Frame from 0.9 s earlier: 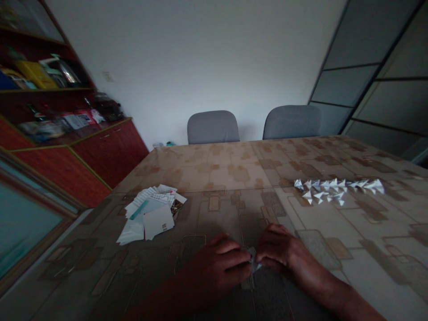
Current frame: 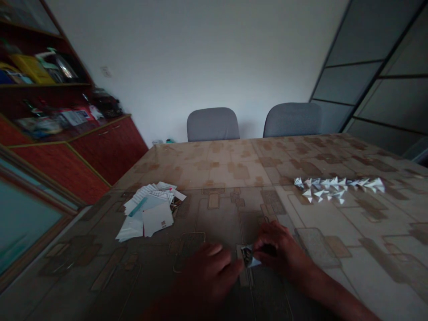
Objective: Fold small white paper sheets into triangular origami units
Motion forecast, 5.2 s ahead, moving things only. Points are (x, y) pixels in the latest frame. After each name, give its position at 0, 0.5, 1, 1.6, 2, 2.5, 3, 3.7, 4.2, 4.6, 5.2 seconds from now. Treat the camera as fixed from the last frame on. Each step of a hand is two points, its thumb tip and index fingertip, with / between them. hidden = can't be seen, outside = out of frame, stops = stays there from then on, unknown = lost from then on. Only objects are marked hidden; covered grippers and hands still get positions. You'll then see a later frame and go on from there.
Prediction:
left hand: (239, 269)/(239, 270) (241, 282)/(248, 267) (237, 290)/(246, 271) (242, 300)/(248, 270) (239, 303)/(246, 271) (249, 306)/(251, 274) (250, 319)/(248, 269) (248, 316)/(250, 268) stops
right hand: (256, 252)/(257, 257) (258, 254)/(258, 259) (257, 253)/(258, 258) (259, 258)/(255, 259) (256, 257)/(254, 263) (257, 257)/(254, 262) (258, 258)/(254, 260) (258, 256)/(250, 247) (262, 251)/(260, 256) (260, 254)/(260, 257) (259, 254)/(258, 250)

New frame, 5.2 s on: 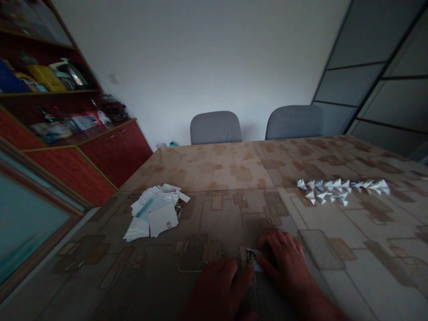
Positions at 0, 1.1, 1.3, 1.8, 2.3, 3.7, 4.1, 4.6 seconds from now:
left hand: (250, 317)/(251, 269) (245, 265)/(243, 259) (249, 259)/(244, 269) (247, 261)/(243, 277) (246, 261)/(243, 274) (248, 271)/(250, 274) (246, 272)/(249, 271) (247, 269)/(248, 268)
right hand: (261, 256)/(261, 251) (260, 256)/(261, 262) (263, 252)/(261, 255) (257, 261)/(258, 269) (264, 267)/(256, 258) (265, 266)/(264, 276) (264, 262)/(264, 270) (267, 264)/(263, 267)

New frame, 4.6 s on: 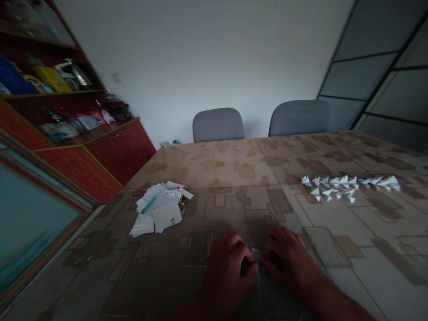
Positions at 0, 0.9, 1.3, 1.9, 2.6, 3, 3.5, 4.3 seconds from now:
left hand: (250, 265)/(252, 264) (249, 277)/(255, 268) (249, 278)/(253, 268) (248, 276)/(254, 265) (246, 275)/(250, 267) (240, 274)/(250, 265) (260, 257)/(254, 266) (256, 256)/(248, 267)
right hand: (271, 260)/(267, 263) (270, 258)/(266, 263) (271, 259)/(267, 263) (271, 254)/(266, 251) (270, 259)/(263, 250) (271, 261)/(261, 258) (271, 246)/(268, 248) (263, 252)/(264, 264)

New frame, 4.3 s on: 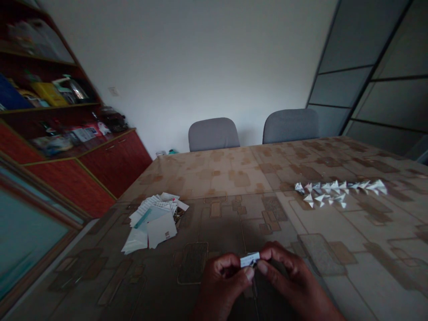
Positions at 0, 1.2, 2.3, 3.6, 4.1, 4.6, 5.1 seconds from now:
small folded white printed paper: (250, 260) (255, 264) (258, 274) (265, 277) (262, 275) stops
left hand: (251, 269)/(244, 281) (256, 279)/(249, 288) (247, 275)/(252, 276) (263, 286)/(258, 282) (253, 279)/(257, 286) (254, 278)/(257, 280) (251, 277)/(254, 275)
right hand: (258, 264)/(260, 277) (260, 263)/(261, 274) (263, 266)/(261, 271) (265, 271)/(262, 278) (270, 273)/(266, 283) stops

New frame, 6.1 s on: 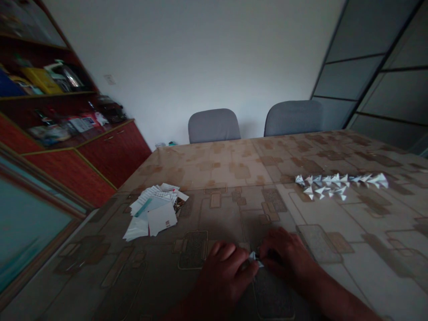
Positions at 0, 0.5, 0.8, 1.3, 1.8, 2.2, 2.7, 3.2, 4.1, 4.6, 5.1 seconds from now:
small folded white printed paper: (255, 259) (259, 260) (259, 261) (254, 252) (255, 254) (257, 255) (256, 251) (254, 248) (255, 246) (252, 247) (255, 256)
left hand: (254, 271)/(258, 266) (261, 270)/(255, 268) (253, 257)/(251, 266) (256, 259)/(254, 253) (255, 251)/(253, 260) (258, 254)/(258, 255) (253, 246)/(253, 254) (250, 247)/(245, 252) (251, 242)/(249, 244) (256, 255)/(249, 245) (252, 261)/(249, 240)
right hand: (269, 257)/(263, 262) (272, 258)/(263, 261) (265, 256)/(261, 263) (262, 251)/(263, 256) (261, 250)/(263, 256) (261, 252)/(267, 263) (264, 245)/(270, 257) (266, 240)/(268, 258) (262, 253)/(271, 270) (262, 258)/(264, 269) (263, 260)/(261, 264)

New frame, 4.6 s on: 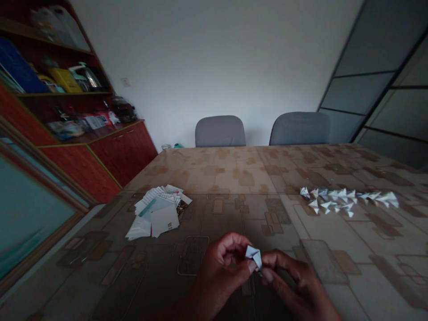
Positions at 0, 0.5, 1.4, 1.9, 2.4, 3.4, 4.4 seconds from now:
small folded white printed paper: (254, 258) (256, 268) (256, 264) (253, 263) (254, 265) (257, 275) (256, 268)
left hand: (258, 267)/(251, 255) (254, 273)/(252, 250) (257, 279)/(249, 251) (258, 276)/(243, 248) (259, 275)/(251, 256) (253, 277)/(251, 280) (254, 275)/(253, 277)
right hand: (264, 270)/(265, 282) (265, 272)/(262, 277) (260, 266)/(268, 269) (259, 265)/(263, 275) (257, 267)/(260, 279) (257, 272)/(264, 285) (264, 272)/(264, 280)

